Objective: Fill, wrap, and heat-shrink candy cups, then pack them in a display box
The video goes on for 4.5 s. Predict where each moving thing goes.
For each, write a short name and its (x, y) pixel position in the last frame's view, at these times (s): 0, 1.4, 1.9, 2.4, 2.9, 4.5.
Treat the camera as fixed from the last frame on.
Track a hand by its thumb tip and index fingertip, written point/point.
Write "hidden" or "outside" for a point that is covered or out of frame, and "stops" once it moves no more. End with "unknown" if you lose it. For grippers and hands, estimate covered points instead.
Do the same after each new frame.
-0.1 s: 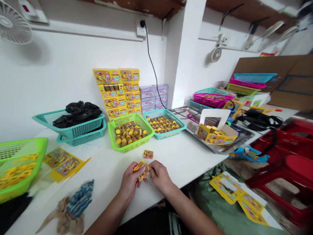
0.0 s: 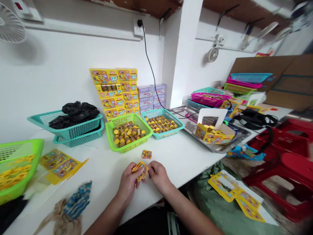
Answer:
left hand: (145, 167)/(140, 170) (146, 167)/(142, 170) (145, 167)/(144, 169) (139, 164)/(142, 165) (143, 166)/(140, 170) (141, 167)/(140, 171)
right hand: (148, 169)/(148, 171) (146, 168)/(147, 171) (145, 170)/(149, 175) (142, 174)/(141, 167) (144, 174)/(143, 165) (139, 167)/(144, 167)

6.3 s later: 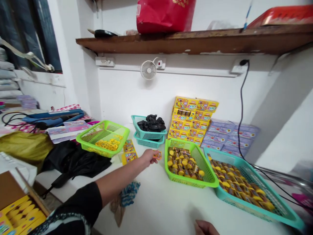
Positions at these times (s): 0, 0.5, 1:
bunch of yellow printed shrink sleeves: (157, 156) (159, 141) hidden
left hand: (159, 150)/(159, 153) (157, 133)/(158, 134) (161, 146)/(160, 147)

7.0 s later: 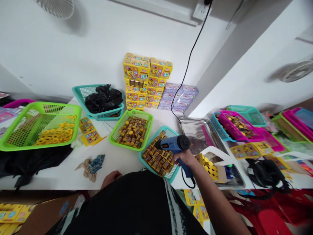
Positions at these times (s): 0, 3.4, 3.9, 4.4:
teal basket of candy cups: (161, 155) (171, 152) (174, 150) (172, 152)
blue heat gun: (175, 145) hidden (195, 169) (194, 171)
left hand: (121, 176)/(121, 178) (144, 159)/(146, 161) (151, 158)/(153, 163) (134, 142)/(134, 144)

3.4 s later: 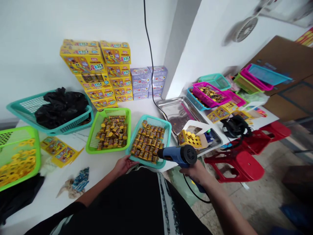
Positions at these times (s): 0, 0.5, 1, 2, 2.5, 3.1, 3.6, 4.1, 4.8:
green basket of candy cups: (111, 131) (111, 131) (111, 131) (107, 151) (128, 139) stops
blue heat gun: hidden (178, 147) (178, 149) (173, 138) (150, 141) (138, 124) (134, 131) (153, 140) (151, 142)
left hand: (132, 156)/(134, 156) (138, 153)/(142, 156) (116, 144)/(118, 145) (101, 180)/(100, 173) (116, 163)/(119, 158) (118, 159)/(122, 158) (118, 158)/(122, 159) (118, 155)/(121, 159) (108, 147)/(119, 158)

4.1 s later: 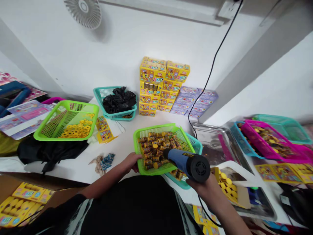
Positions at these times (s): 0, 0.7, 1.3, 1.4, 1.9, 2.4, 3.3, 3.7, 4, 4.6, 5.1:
green basket of candy cups: (162, 149) (162, 149) (160, 150) (159, 149) (159, 148) (146, 139) (139, 139) stops
blue heat gun: (187, 163) (185, 164) (191, 140) (187, 137) (197, 156) (202, 163) (160, 149) (150, 148) (146, 131) (148, 145) (158, 146)
left hand: (145, 157)/(145, 162) (141, 146)/(144, 160) (142, 149)/(141, 156) (142, 149)/(141, 156) (143, 150)/(141, 155) (129, 150)/(130, 148) (119, 150)/(121, 156) (128, 165)/(126, 167) (126, 162)/(125, 165) stops
right hand: (190, 180)/(189, 176) (186, 182)/(186, 177) (184, 150)/(187, 147) (180, 148)/(184, 147) (194, 171)/(196, 172) (193, 176)/(194, 177) (162, 161)/(162, 159) (154, 160)/(154, 157) (145, 143)/(146, 142) (152, 157)/(153, 155) (160, 159)/(160, 155)

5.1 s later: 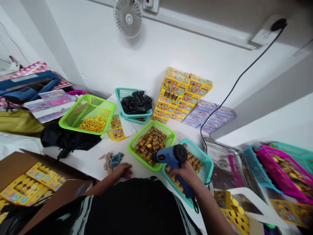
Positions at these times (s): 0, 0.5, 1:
blue heat gun: (172, 157) (182, 158) (198, 171)
left hand: (134, 165)/(131, 168) (144, 168)/(141, 170) (160, 154)/(159, 151)
right hand: (173, 171)/(173, 166) (181, 171)/(182, 167) (188, 177)/(194, 170)

